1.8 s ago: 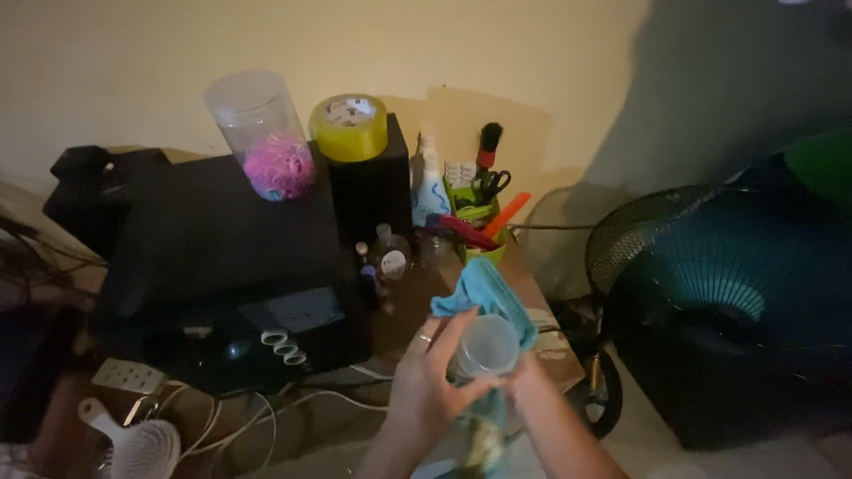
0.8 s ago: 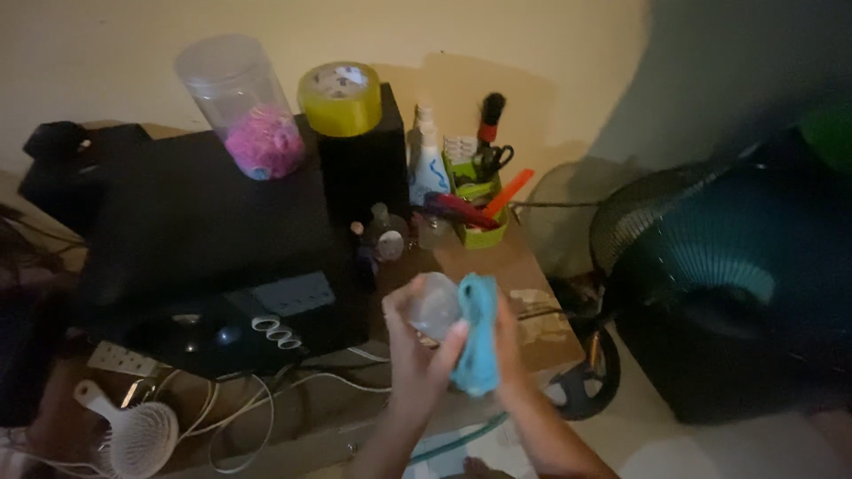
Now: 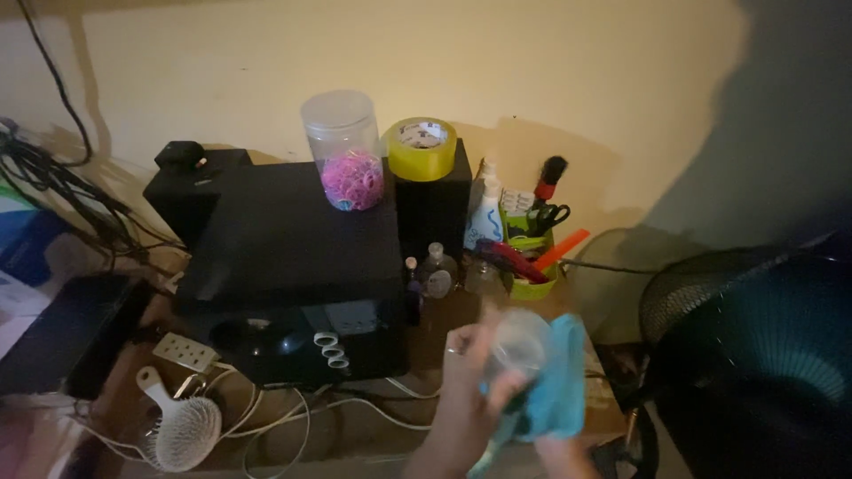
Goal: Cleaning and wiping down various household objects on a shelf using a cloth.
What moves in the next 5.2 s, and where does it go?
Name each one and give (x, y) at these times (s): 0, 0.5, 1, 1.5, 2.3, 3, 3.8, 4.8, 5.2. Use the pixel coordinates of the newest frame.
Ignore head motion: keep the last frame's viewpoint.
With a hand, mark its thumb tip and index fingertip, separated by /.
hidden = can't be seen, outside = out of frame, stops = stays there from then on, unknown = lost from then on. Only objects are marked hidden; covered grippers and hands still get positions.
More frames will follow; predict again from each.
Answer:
turquoise cleaning cloth: (556, 383) (538, 389) (548, 368) (551, 370) (515, 393) (499, 396) (533, 383) (533, 348) (539, 347)
small translucent plastic container: (515, 349) (508, 385) (459, 322) (280, 166) (293, 179) stops
clear bottle with amber liquid: (438, 273) (438, 273) (438, 273) (438, 273) (438, 273) (453, 271) (516, 347) (516, 382) (515, 395)
left hand: (519, 380)/(495, 323) (519, 419)/(498, 346) (490, 370)/(444, 298) (301, 178)/(249, 148) (315, 174)/(235, 128) (439, 254)/(429, 234) (520, 352)/(525, 310) (535, 387)/(512, 361) (536, 393)/(523, 365)
right hand: (560, 344)/(526, 331) (537, 351)/(520, 331) (578, 323)/(561, 318) (582, 327)/(563, 315) (517, 347)/(515, 345) (514, 363)/(522, 344) (535, 361)/(541, 334) (519, 340)/(542, 317) (538, 331)/(533, 316)

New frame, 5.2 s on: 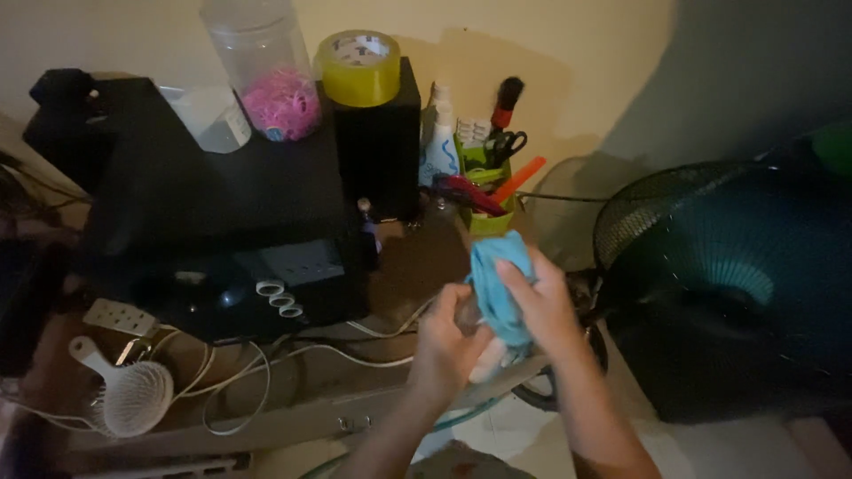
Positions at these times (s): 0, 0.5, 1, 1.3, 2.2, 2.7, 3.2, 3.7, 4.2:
turquoise cleaning cloth: (501, 283) (551, 290) (559, 273) (537, 279) (505, 267) (461, 312) (431, 405) (477, 318) (472, 328)
clear bottle with amber liquid: (479, 333) (493, 324) (504, 300) (490, 293) (477, 314) (423, 306) (476, 291) (50, 85) (127, 103)
left hand: (499, 329)/(486, 303) (501, 322)/(488, 288) (494, 327)/(490, 307) (488, 314)/(480, 292) (474, 314)/(460, 267) (414, 326)/(398, 289) (478, 311)/(481, 273) (68, 97)/(6, 74) (135, 102)/(89, 96)
right hand: (499, 268)/(494, 253) (557, 251)/(520, 244) (596, 242)/(544, 219) (524, 282)/(541, 259) (502, 250)/(484, 221) (470, 313)/(461, 298) (449, 311)/(465, 302) (510, 280)/(490, 274) (507, 286)/(485, 284)

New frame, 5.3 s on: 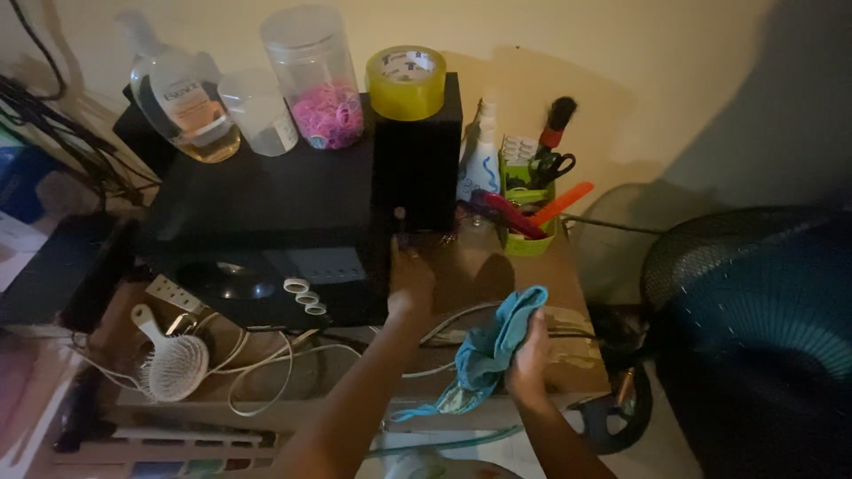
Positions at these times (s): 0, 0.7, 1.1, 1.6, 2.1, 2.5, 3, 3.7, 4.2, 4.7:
turquoise cleaning cloth: (495, 349) (502, 332) (467, 337) (491, 298) (493, 290) (519, 279) (535, 290) (508, 312) (542, 310) (543, 308)
slim dark blue bottle: hidden hidden hidden (449, 295) (457, 304) (493, 285) (500, 293) (507, 297) (512, 300) (503, 309)
left hand: (423, 282)/(417, 269) (423, 281)/(422, 269) (470, 281)/(472, 256) (465, 318)/(470, 277) (471, 333)/(469, 288) (486, 327)/(487, 286) (481, 328)/(478, 288) (491, 341)/(498, 316) (496, 337)/(497, 301) (489, 351)/(485, 299)
right hand: (543, 314)/(521, 302) (554, 299)/(529, 283) (472, 301)/(469, 280) (495, 284)/(490, 272) (500, 279)/(500, 266) (552, 257)/(513, 256) (547, 258)/(525, 241) (527, 296)/(521, 273) (538, 287)/(516, 279) (540, 298)/(527, 289)

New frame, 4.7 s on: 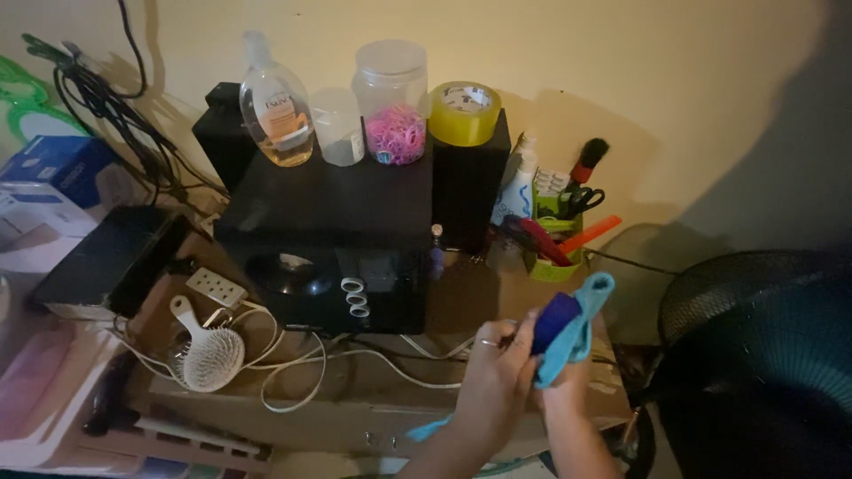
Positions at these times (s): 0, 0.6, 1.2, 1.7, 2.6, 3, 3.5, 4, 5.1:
turquoise cleaning cloth: (572, 333) (547, 337) (546, 350) (544, 350) (539, 361) (549, 336) (503, 294) (521, 293) (531, 327)
slim dark blue bottle: (549, 325) (526, 318) (379, 195) (316, 143) (319, 153) (341, 170) (416, 237) (492, 305) hidden
left hand: (534, 364)/(533, 313) (528, 327)/(514, 304) (402, 206)/(373, 172) (330, 141)/(301, 128) (315, 151)/(280, 145) (367, 176)/(335, 160) (477, 293)/(480, 254) (501, 294)/(502, 273) (501, 326)/(510, 292)
right hand: (570, 322)/(557, 314) (560, 319)/(540, 336) (581, 313)/(563, 320) (578, 315)/(556, 320) (577, 322)/(556, 328) (600, 299)/(578, 281) (514, 249)/(503, 245) (519, 283)/(539, 262) (538, 287)/(537, 283)

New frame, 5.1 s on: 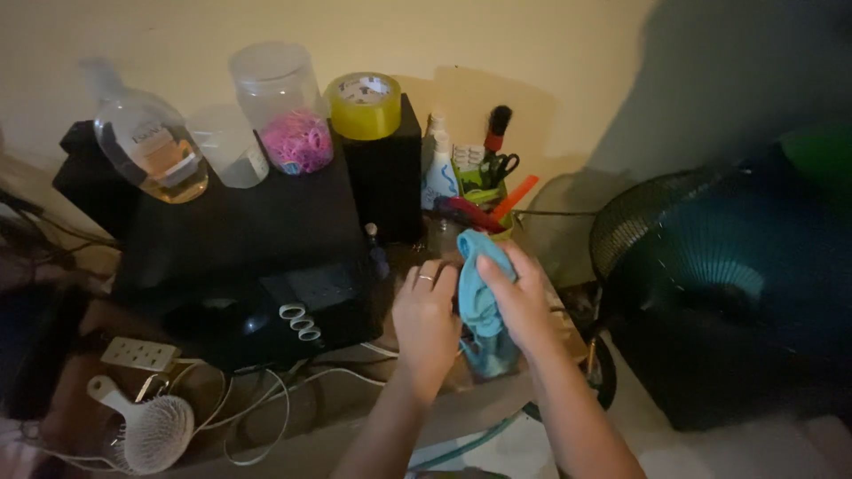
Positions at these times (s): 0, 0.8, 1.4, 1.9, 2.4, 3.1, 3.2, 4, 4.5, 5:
turquoise cleaning cloth: (483, 301) (470, 302) (509, 293) (489, 299) (492, 330) (461, 339) (463, 341) (478, 304) (471, 305) (505, 294)
slim dark blue bottle: hidden (471, 256) (239, 166) (205, 168) (220, 166) stops
small lavender bottle: (379, 262) (379, 262) (379, 262) (379, 262) (379, 262) hidden hidden (465, 260) (459, 281) (486, 296)
left hand: (455, 308)/(456, 274) (446, 269)/(468, 271) (261, 177)/(228, 166) (227, 177)/(196, 177) (325, 241)/(330, 245) (429, 272)/(417, 247) (430, 272)/(419, 248) (474, 275)/(467, 258) (462, 312)/(456, 278) (482, 331)/(463, 292)
right hand: (481, 261)/(479, 257) (477, 302)/(485, 294) (522, 267)/(536, 259) (500, 278)/(514, 272) (506, 288)/(504, 286) (461, 311)/(465, 307) (462, 312)/(465, 310) (483, 281)/(477, 275) (468, 292)/(476, 269) (515, 271)/(506, 262)

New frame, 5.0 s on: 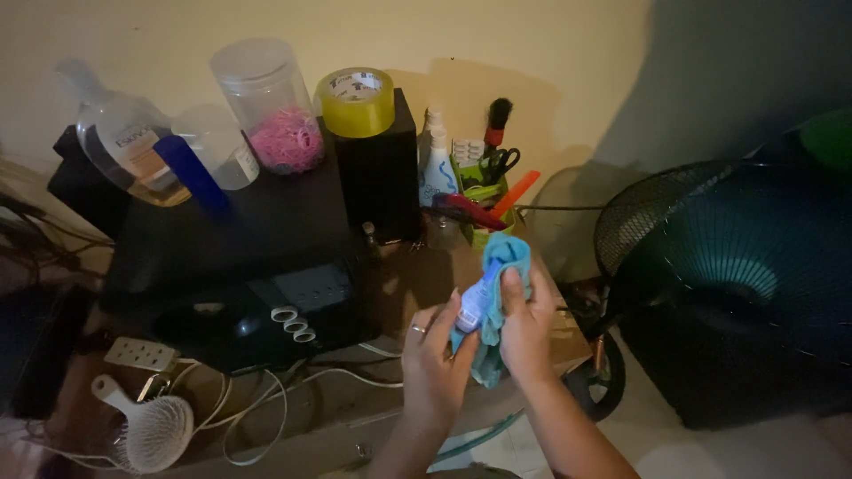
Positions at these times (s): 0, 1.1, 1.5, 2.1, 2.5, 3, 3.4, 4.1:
turquoise cleaning cloth: (501, 295) (500, 287) (494, 295) (474, 331) (483, 321) (479, 314) (476, 320) (478, 345)
small lavender bottle: (477, 299) (491, 293) (487, 289) (456, 289) (408, 255) (258, 158) (267, 159) (255, 171)
left hand: (476, 334)/(456, 294) (466, 318)/(497, 348) (477, 324)/(474, 321) (455, 291)/(440, 275) (396, 253)/(385, 233) (258, 143)/(234, 129) (264, 158)/(246, 125) (394, 238)/(396, 224)
right hand: (510, 271)/(502, 262) (499, 291)/(481, 281) (508, 277)/(496, 296) (454, 321)/(450, 295) (490, 287)/(481, 299) (478, 287)/(471, 291) (474, 295)/(471, 307) (475, 310)/(491, 302)

